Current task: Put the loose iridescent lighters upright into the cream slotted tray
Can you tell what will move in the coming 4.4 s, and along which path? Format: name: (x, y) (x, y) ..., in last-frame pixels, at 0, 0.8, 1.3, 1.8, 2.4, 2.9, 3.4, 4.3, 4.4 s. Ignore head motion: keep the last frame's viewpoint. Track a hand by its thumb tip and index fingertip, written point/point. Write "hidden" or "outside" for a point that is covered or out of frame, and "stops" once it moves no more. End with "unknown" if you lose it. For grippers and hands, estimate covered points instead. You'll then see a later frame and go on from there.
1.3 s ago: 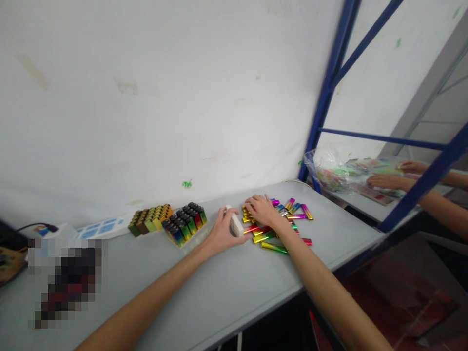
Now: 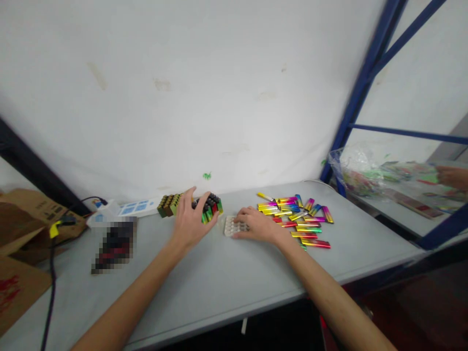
cream slotted tray: (235, 227) (218, 205) (215, 208) (210, 214) stops
cream slotted tray: (208, 214) (208, 234) (216, 234) (211, 233) (244, 224) (249, 204) (257, 203) (262, 209) (263, 210)
bunch of iridescent lighters: (209, 206) (207, 225) (215, 226) (205, 228) (242, 213) (261, 202) (268, 201) (276, 210) (277, 210)
left hand: (215, 210)/(210, 196) (211, 236)/(211, 215) (211, 247)/(207, 201) (197, 242)/(201, 204) (224, 212)/(220, 202) (251, 198)/(243, 186) (262, 188)/(257, 185) unknown
right hand: (232, 238)/(234, 224) (223, 207)/(221, 209) (198, 208)/(196, 202) (191, 245)/(195, 225) (228, 214)/(231, 205) (257, 184)/(255, 186) (268, 183)/(261, 189) (271, 191)/(266, 192) (272, 191)/(267, 192)

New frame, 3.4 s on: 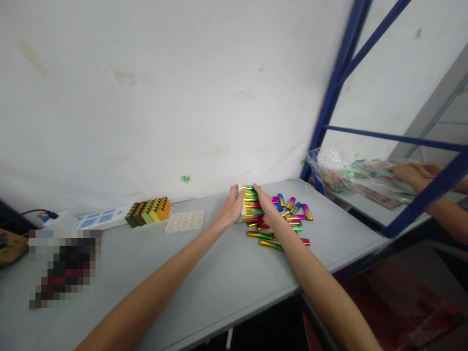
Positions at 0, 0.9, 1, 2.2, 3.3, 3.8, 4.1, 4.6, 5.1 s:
cream slotted tray: (241, 205) (246, 211) (246, 212) (244, 211) (239, 213) (238, 213) stops
bunch of iridescent lighters: (252, 203) (259, 211) (260, 211) (261, 212) (256, 212) stops
right hand: (250, 184)/(244, 190) (254, 192)/(249, 193) (254, 192)/(250, 194) (257, 190)/(258, 196) (261, 196)/(257, 197) (260, 193)/(259, 197) (260, 193)/(259, 197) (260, 196)/(260, 198) (260, 197)/(259, 198)

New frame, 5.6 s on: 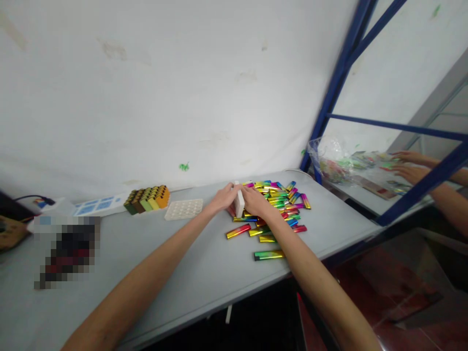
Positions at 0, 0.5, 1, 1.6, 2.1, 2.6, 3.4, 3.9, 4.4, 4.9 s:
cream slotted tray: (184, 209) (184, 209) (184, 209) (184, 209) (184, 209) (184, 209) (184, 209) (191, 211) (201, 207) (201, 207)
cream slotted tray: (238, 202) (223, 201) (227, 202) (196, 221) (183, 234) (184, 227) (186, 232) (193, 230) (204, 226) (204, 226)
left hand: (241, 186)/(239, 192) (228, 185)/(226, 190) (230, 186)/(225, 190) (200, 216)/(184, 210) (180, 248)/(181, 229) (182, 237)/(187, 225) (181, 243)/(189, 230) (191, 241)/(196, 229) (201, 237)/(205, 226) (201, 237)/(204, 226)

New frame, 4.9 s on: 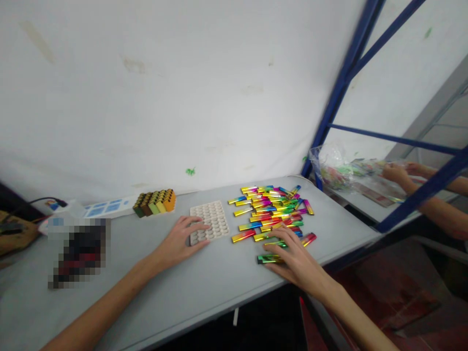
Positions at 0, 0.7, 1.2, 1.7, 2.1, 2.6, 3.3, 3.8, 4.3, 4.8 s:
cream slotted tray: (207, 211) (208, 221) (203, 222) stops
cream slotted tray: (210, 230) (212, 242) (208, 243) stops
green-gold iridescent lighter: (271, 259) (226, 198) (197, 204) (204, 199) (207, 198) (208, 202) (198, 205) (186, 212) (182, 216) (185, 211)
left hand: (207, 239)/(209, 228) (211, 259)/(214, 240) (209, 257)/(212, 238) (169, 250)/(176, 246) (166, 221)/(170, 225) (186, 207)/(186, 217) (198, 231)/(204, 228) (212, 240)/(214, 235) (211, 240)/(215, 235) (206, 232)/(211, 232)
right hand: (268, 263)/(263, 249) (230, 196)/(229, 202) (197, 207)/(201, 203) (207, 190)/(199, 191) (208, 192)/(205, 194) (204, 206)/(207, 203) (199, 204)/(204, 208) (192, 211)/(198, 212) (190, 220)/(195, 218) (236, 206)/(236, 204)

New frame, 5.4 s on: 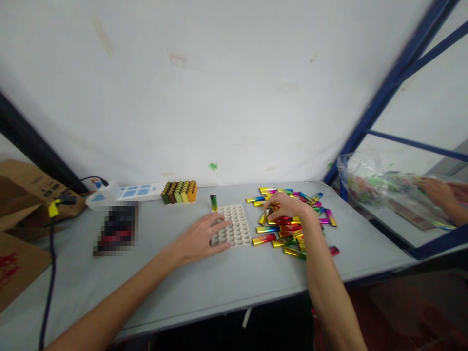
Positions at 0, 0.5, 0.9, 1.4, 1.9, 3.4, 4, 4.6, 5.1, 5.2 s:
gold iridescent lighter: (268, 212) (253, 202) (238, 206) (228, 204) stops
left hand: (228, 243)/(233, 225) (226, 247)/(234, 227) (231, 252)/(237, 233) stops
right hand: (270, 218)/(264, 212) (254, 208)/(255, 204) (238, 207)/(239, 204) (227, 205)/(227, 201) (227, 210)/(226, 202) (239, 207)/(241, 205) (235, 203)/(240, 207) (234, 209)/(235, 209) (256, 203)/(253, 201) (255, 204)/(253, 201)

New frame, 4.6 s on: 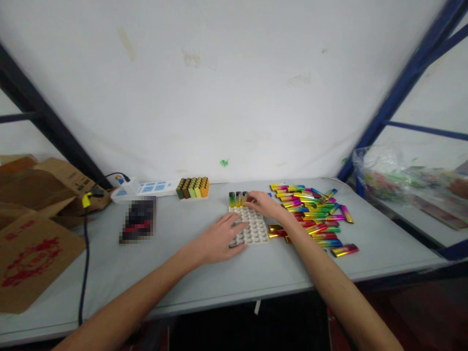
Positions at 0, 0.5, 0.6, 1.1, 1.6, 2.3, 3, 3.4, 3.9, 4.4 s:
pink-gold iridescent lighter: hidden hidden hidden hidden hidden hidden hidden (271, 192) (268, 192) (263, 186)
right hand: (245, 204)/(246, 204) (266, 199)/(263, 196) (266, 199)/(263, 197) (254, 195)/(253, 189) (251, 194)/(250, 192) (249, 200)/(246, 193) (273, 194)/(268, 189) (274, 196)/(265, 191) (263, 194)/(263, 194) (262, 188)/(258, 180)

